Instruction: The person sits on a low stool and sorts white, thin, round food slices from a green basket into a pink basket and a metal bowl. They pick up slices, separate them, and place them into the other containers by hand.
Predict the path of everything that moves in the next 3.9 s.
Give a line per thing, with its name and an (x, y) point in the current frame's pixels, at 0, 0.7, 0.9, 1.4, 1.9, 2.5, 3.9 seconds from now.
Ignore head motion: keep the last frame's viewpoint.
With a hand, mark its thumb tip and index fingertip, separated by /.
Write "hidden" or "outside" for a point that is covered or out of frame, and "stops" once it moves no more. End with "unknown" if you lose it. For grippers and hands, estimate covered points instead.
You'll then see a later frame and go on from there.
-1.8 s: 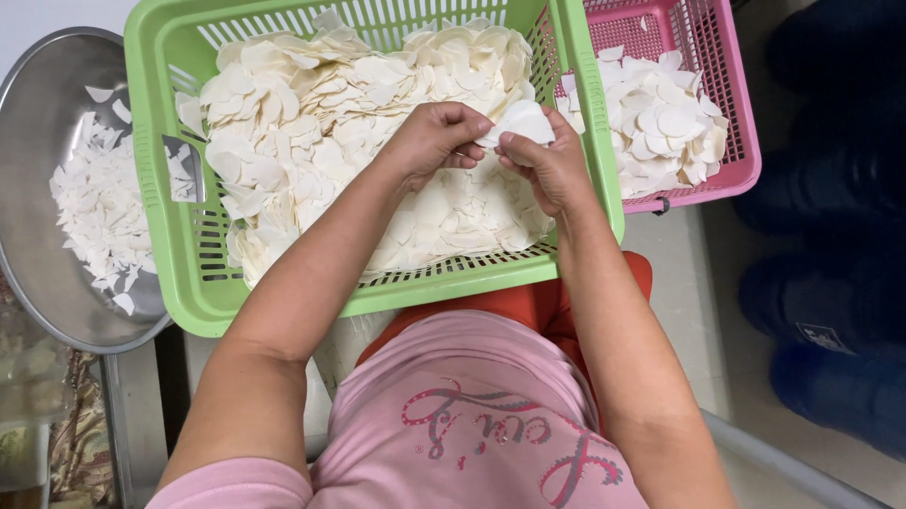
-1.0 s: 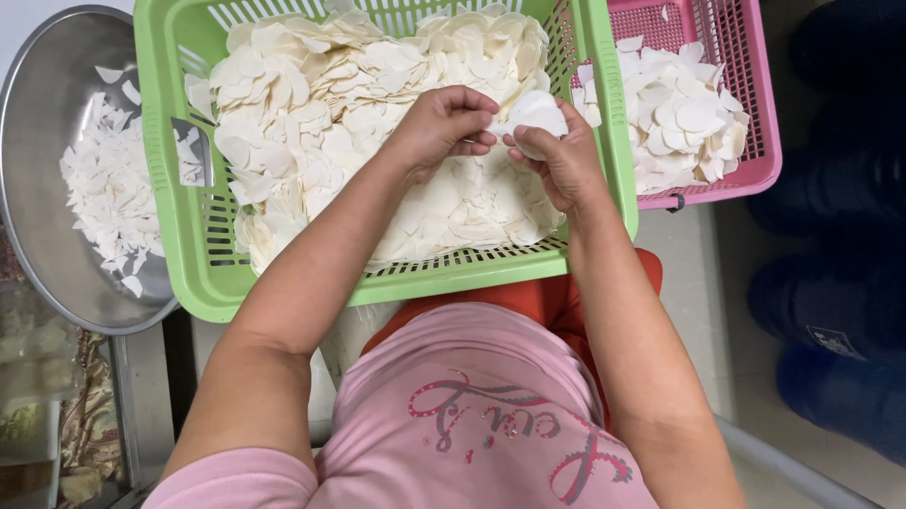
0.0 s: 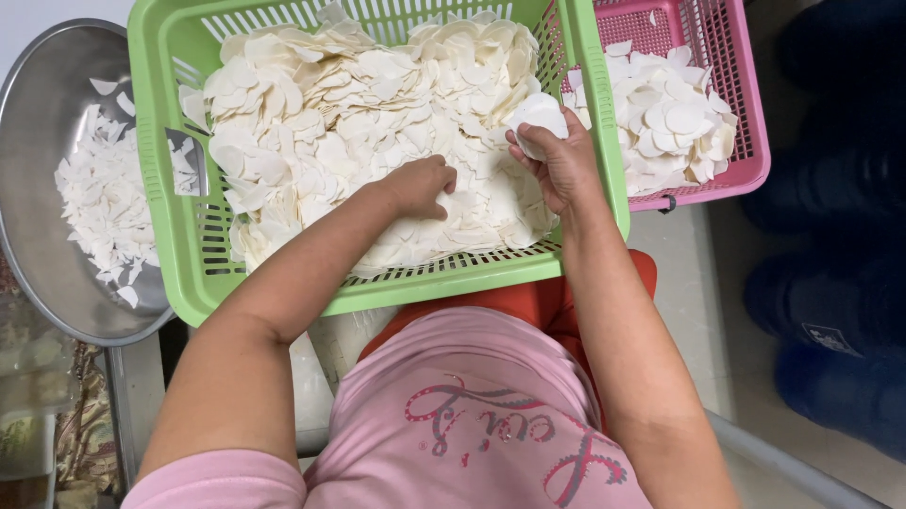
small stack of white round slices: (538, 119) (538, 120) (528, 124) (527, 108) (721, 105) hidden hidden
white round slice: hidden (465, 168) (488, 133) (513, 128) (702, 114) hidden hidden
left hand: (442, 216)/(446, 194) (459, 167)/(456, 160) (487, 121)/(482, 116) (507, 103)/(509, 92) (463, 196)/(453, 179) (470, 147)/(465, 139) (484, 199)/(478, 179)
right hand: (519, 130)/(540, 108) (530, 134)/(545, 106) (525, 127)/(534, 107) (514, 123)/(525, 90) (719, 105)/(728, 99) (516, 143)/(508, 124) (500, 211)/(514, 180)

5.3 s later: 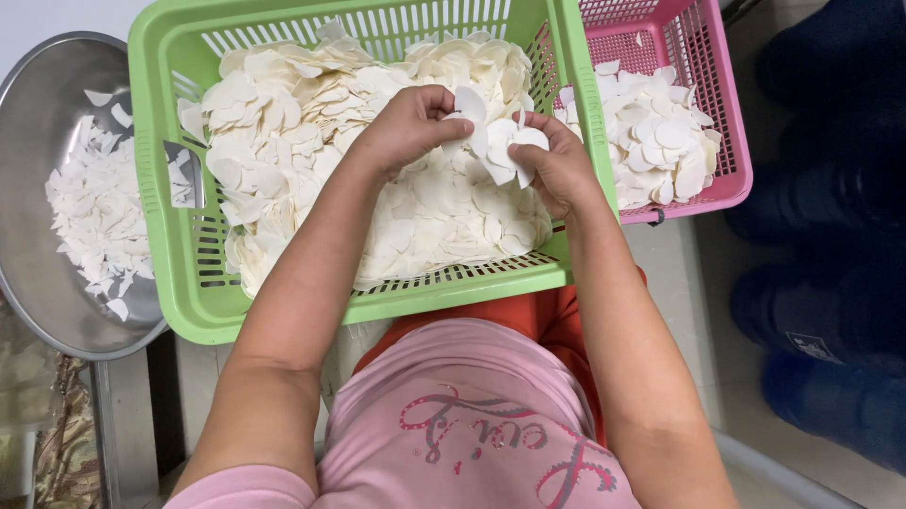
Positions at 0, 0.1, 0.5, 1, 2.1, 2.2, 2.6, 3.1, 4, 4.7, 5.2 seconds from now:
handful of white slices: (501, 146) (500, 140) (508, 160) (502, 151) (533, 143) (593, 114) (688, 126) hidden hidden hidden hidden
left hand: (473, 128)/(462, 123) (485, 139)/(473, 134) (532, 125)/(518, 121) (483, 83)/(482, 80) (386, 108)/(391, 94) (272, 74)/(270, 76) (49, 153)/(52, 152) (434, 183)/(455, 170) (433, 217)/(443, 197) (433, 224)/(448, 208) (430, 226)/(446, 208)
right hand: (510, 149)/(518, 120) (515, 140)/(521, 114) (549, 114)/(512, 123) (551, 116)/(506, 117) (544, 136)/(546, 109) (607, 111)/(608, 77) (717, 115)/(714, 106) (502, 131)/(500, 105) (495, 205)/(527, 183) (480, 229)/(501, 210) (490, 233)/(491, 221)

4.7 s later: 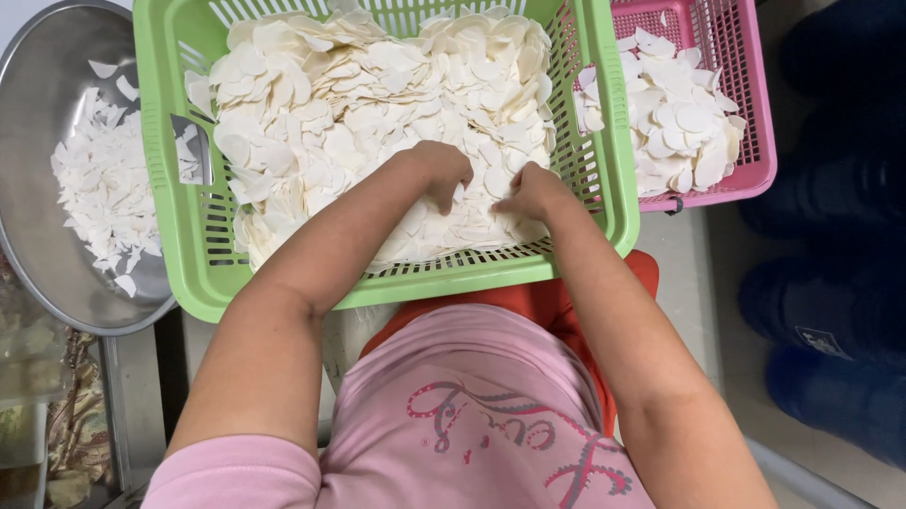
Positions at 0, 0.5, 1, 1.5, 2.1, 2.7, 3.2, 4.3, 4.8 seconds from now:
large handful of white slices: hidden hidden (457, 165) (464, 132) (524, 115) (519, 111) (527, 111) (546, 106) (545, 109)
small clump of white slices: hidden hidden (514, 167) (523, 146) hidden hidden hidden hidden hidden
left hand: (444, 208)/(460, 191) (442, 209)/(458, 191) (454, 186)/(466, 169) (464, 124)/(466, 101) (529, 109)/(517, 86) (496, 87)/(489, 56) (506, 79)/(493, 49) (519, 124)/(507, 82) (496, 116)/(496, 94)
right hand: (493, 213)/(515, 194) (503, 217)/(503, 205) (519, 153)/(516, 158) (529, 141)/(534, 139) (572, 90)/(526, 90) (544, 120)/(540, 89) (560, 127)/(533, 87) (594, 110)/(554, 74) (602, 112)/(556, 77)

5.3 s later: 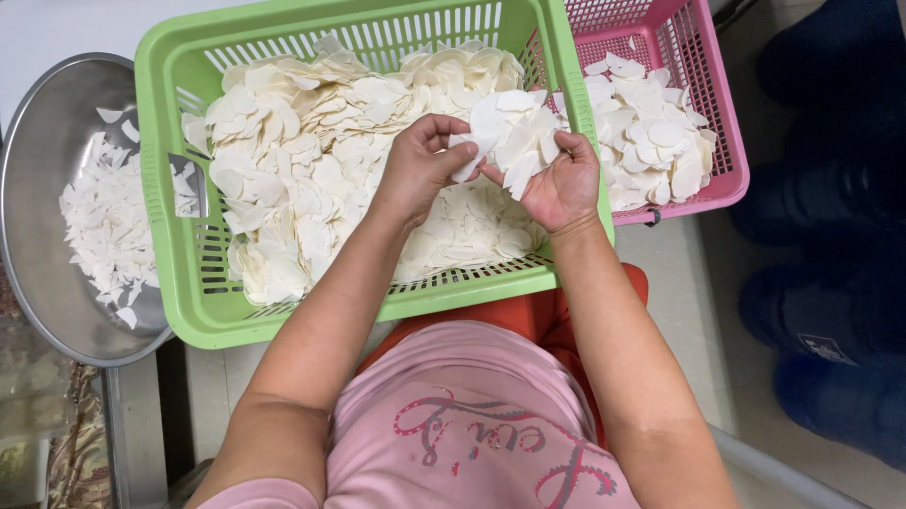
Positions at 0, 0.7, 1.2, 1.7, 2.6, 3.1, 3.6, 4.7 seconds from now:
large handful of white slices: (514, 136) (497, 145) (515, 145) (517, 151) (531, 177) (517, 158) (532, 167) (527, 176)
left hand: (473, 148)/(463, 130) (243, 106)/(217, 73) (508, 150)/(500, 138) (526, 171)/(520, 157) (530, 160)/(540, 148) (490, 114)/(489, 97) (533, 197)/(529, 181) (536, 159)/(532, 127)
right hand: (564, 135)/(522, 105) (540, 141)/(515, 107) (547, 134)/(515, 107) (550, 130)/(518, 102) (547, 125)/(518, 119) (559, 121)/(510, 111) stops

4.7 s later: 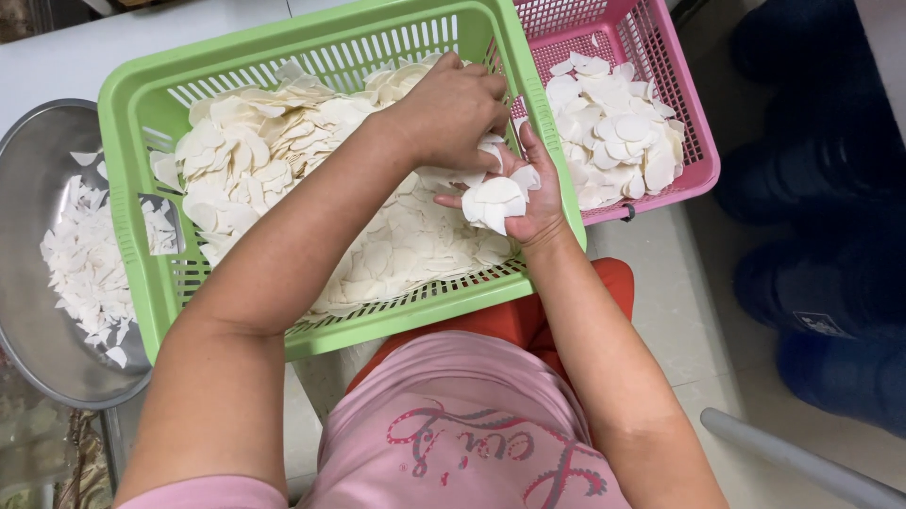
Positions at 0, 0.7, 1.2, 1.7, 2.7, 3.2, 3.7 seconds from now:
large handful of white slices: (491, 184) (483, 180) (487, 157) (487, 159) (496, 156) (627, 107) hidden
small white slice fragment: hidden (496, 112) (107, 116) hidden hidden hidden hidden
left hand: (498, 167)/(492, 135) (529, 137)/(526, 137) (108, 106)/(89, 104) (278, 152)/(267, 127) (323, 153)/(317, 147) unknown
right hand: (523, 124)/(478, 125) (527, 125)/(466, 124) (522, 133)/(492, 111) (500, 146)/(495, 136) (518, 144)/(492, 132) (631, 101)/(642, 90) (584, 156)/(586, 139)

